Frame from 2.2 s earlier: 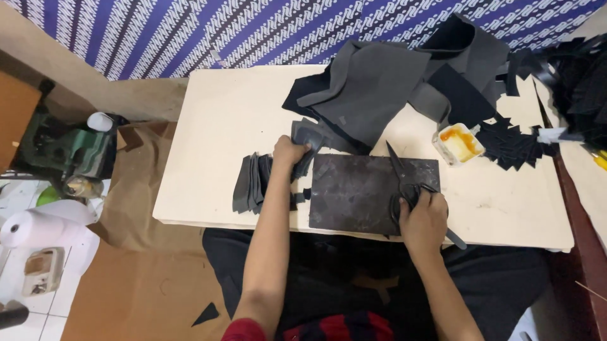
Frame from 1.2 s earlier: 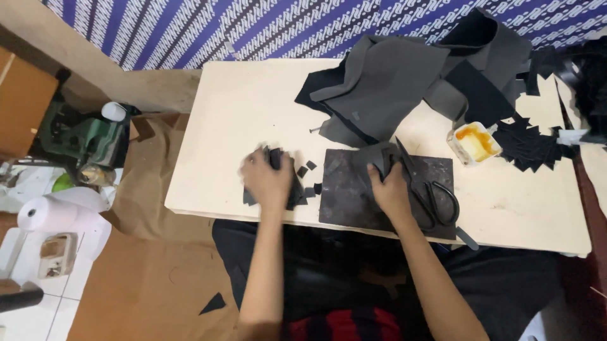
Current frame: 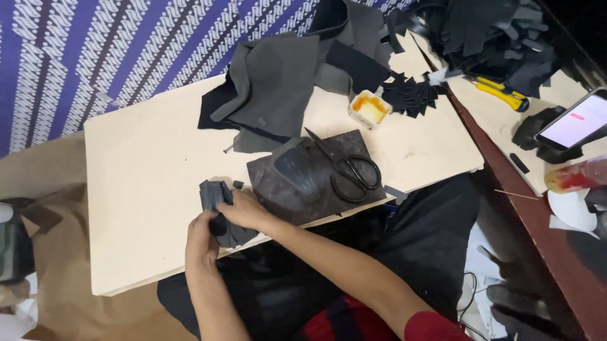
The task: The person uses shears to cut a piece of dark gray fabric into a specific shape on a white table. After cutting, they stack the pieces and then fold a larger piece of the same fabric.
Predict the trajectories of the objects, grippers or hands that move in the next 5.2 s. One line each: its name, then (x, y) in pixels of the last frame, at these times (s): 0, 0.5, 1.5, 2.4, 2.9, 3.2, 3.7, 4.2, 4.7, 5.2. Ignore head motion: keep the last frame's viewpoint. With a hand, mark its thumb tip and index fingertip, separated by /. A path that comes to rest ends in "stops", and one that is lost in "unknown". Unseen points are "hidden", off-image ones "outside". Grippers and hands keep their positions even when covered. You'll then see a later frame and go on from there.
thick stack of cut gray fabric pieces: (223, 212) (261, 179) (309, 128) (296, 147) (293, 149) (291, 160) (291, 157) stops
left hand: (215, 212)/(218, 213) (272, 199)/(252, 176) (254, 156)/(236, 149) (291, 154)/(284, 157) (294, 169)/(271, 142) (311, 200)/(261, 140) (273, 153)/(266, 163) (279, 159)/(269, 164) (289, 162)/(273, 165) (282, 162)/(273, 170)
right hand: (215, 204)/(232, 194) (255, 189)/(276, 156) (298, 152)/(317, 130) (279, 156)/(307, 150) (275, 177)/(294, 135) (293, 206)/(298, 147) (268, 169)/(290, 157) (285, 151)/(303, 145) (279, 152)/(298, 146) (281, 149)/(303, 152)

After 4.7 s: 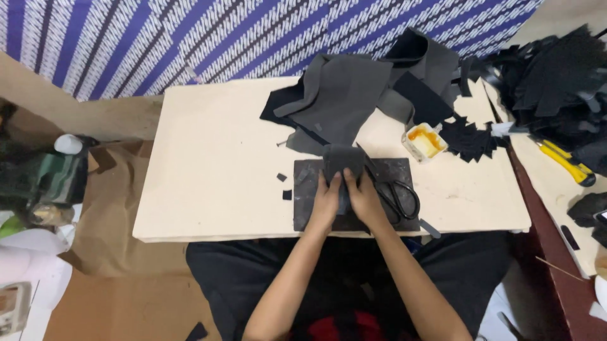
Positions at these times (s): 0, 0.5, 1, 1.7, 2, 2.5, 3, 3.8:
black shears: (390, 188) (390, 188) (390, 188) (390, 188) (390, 188) (390, 188) (390, 188) (380, 165)
thick stack of cut gray fabric pieces: (343, 165) (343, 166) (345, 164) (344, 177) (333, 169) (342, 170) (299, 163) (242, 91)
left hand: (341, 171)/(322, 170) (335, 169)/(321, 175) (336, 192)/(341, 175) (358, 212)/(325, 154) (350, 160)/(334, 166) (342, 169)/(320, 181) (306, 144)/(288, 153) (240, 76)/(231, 99)
right hand: (338, 159)/(352, 159) (339, 157)/(353, 166) (325, 178)/(349, 170) (327, 219)/(343, 169) (322, 184)/(348, 175) (345, 168)/(355, 174) (311, 152)/(325, 157) (373, 204)/(385, 192)

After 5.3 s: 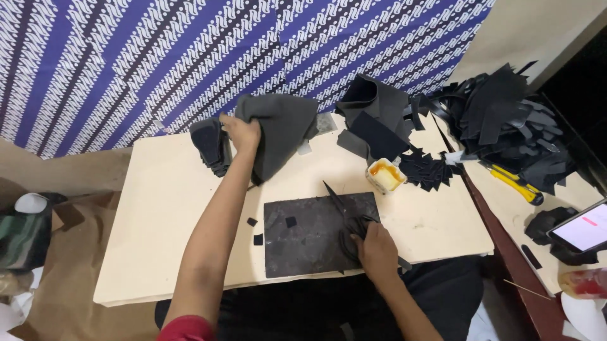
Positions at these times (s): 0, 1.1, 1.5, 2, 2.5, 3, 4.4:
black shears: (349, 220) (408, 229) (413, 231) stops
long dark gray fabric strip: (376, 116) (376, 116) (371, 110) (351, 94) (254, 200) (282, 227) (201, 250)
white thread scrap: hidden hidden hidden (355, 138) (268, 262) hidden hidden
left hand: (251, 119)/(220, 113) (318, 208)/(316, 197) (307, 201)/(307, 192) (297, 195)/(288, 184) (281, 206)/(294, 196) (257, 230)/(254, 214) (131, 237)/(124, 232)
right hand: (354, 235)/(367, 234) (414, 243)/(426, 233) (356, 157)/(370, 134) (361, 87)/(360, 74) (237, 246)/(252, 208) (296, 216)/(304, 203) (225, 234)/(239, 218)

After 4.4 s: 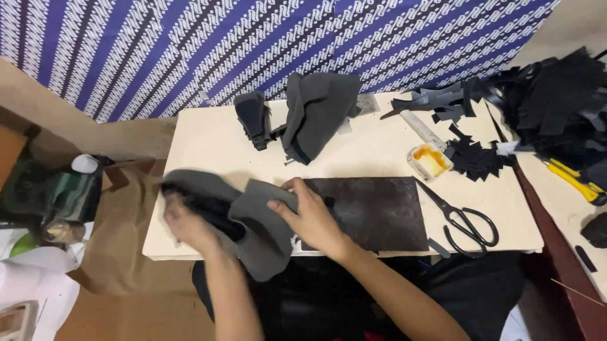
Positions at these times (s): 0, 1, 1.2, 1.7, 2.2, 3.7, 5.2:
long dark gray fabric strip: (242, 218) (272, 207) (271, 210) (275, 210) stops
small plastic tub of yellow paste: (430, 161) (430, 161) (430, 161) (430, 161) (433, 162) (414, 153) (409, 155)
white thread scrap: hidden (366, 231) (369, 232) (338, 195) hidden (316, 188) (316, 188)
left hand: (177, 200)/(171, 196) (361, 225)/(362, 209) (369, 239)/(365, 231) (324, 205)/(330, 182) (339, 191)/(341, 176) (380, 220)/(377, 200) (381, 224)/(379, 204)
right hand: (271, 203)/(282, 189) (379, 202)/(389, 199) (389, 210)/(402, 200) (384, 204)/(392, 194) (423, 182)/(449, 154) (407, 170)/(429, 136) (435, 151)/(440, 138)

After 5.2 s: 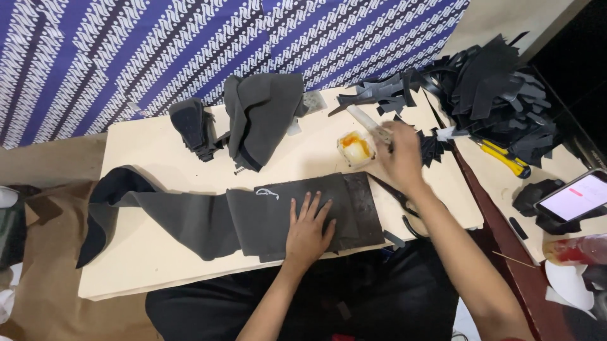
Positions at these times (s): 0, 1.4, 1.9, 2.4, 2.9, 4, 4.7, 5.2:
thin translucent template strip: hidden (328, 211) (328, 214) (326, 216) (328, 216) (334, 224) (332, 230) (334, 234)
left hand: (335, 221)/(332, 201) (325, 226)/(325, 218) (325, 225)/(324, 221) (316, 221)/(319, 218) (323, 225)/(322, 222) (321, 231)/(324, 233) (315, 253)/(316, 243) (329, 251)/(326, 234)
right hand: (378, 142)/(381, 129) (347, 208)/(337, 201) (341, 214)/(331, 207) (339, 236)/(330, 230) (353, 223)/(347, 215) (348, 224)/(357, 213) (354, 223)/(362, 207) (354, 227)/(362, 208)

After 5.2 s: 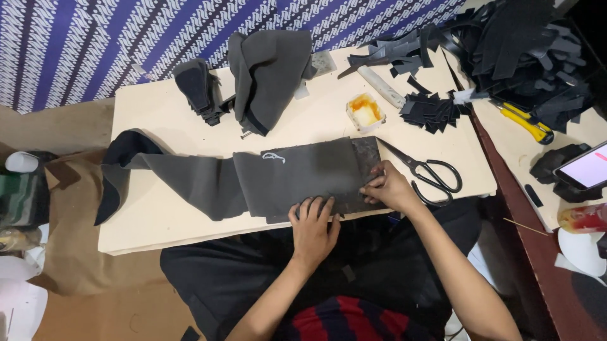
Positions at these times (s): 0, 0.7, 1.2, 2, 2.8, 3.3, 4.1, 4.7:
left hand: (336, 216)/(333, 199) (347, 220)/(339, 199) (345, 219)/(339, 199) (369, 224)/(356, 199) (357, 222)/(346, 200) (367, 221)/(355, 196) (358, 212)/(353, 198) (332, 182)/(330, 178)
right hand: (362, 193)/(371, 175) (360, 189)/(373, 178) (360, 190)/(372, 178) (362, 193)/(372, 176) (357, 188)/(386, 159) (413, 102)/(430, 78) (427, 104)/(444, 85) (349, 183)/(369, 164)

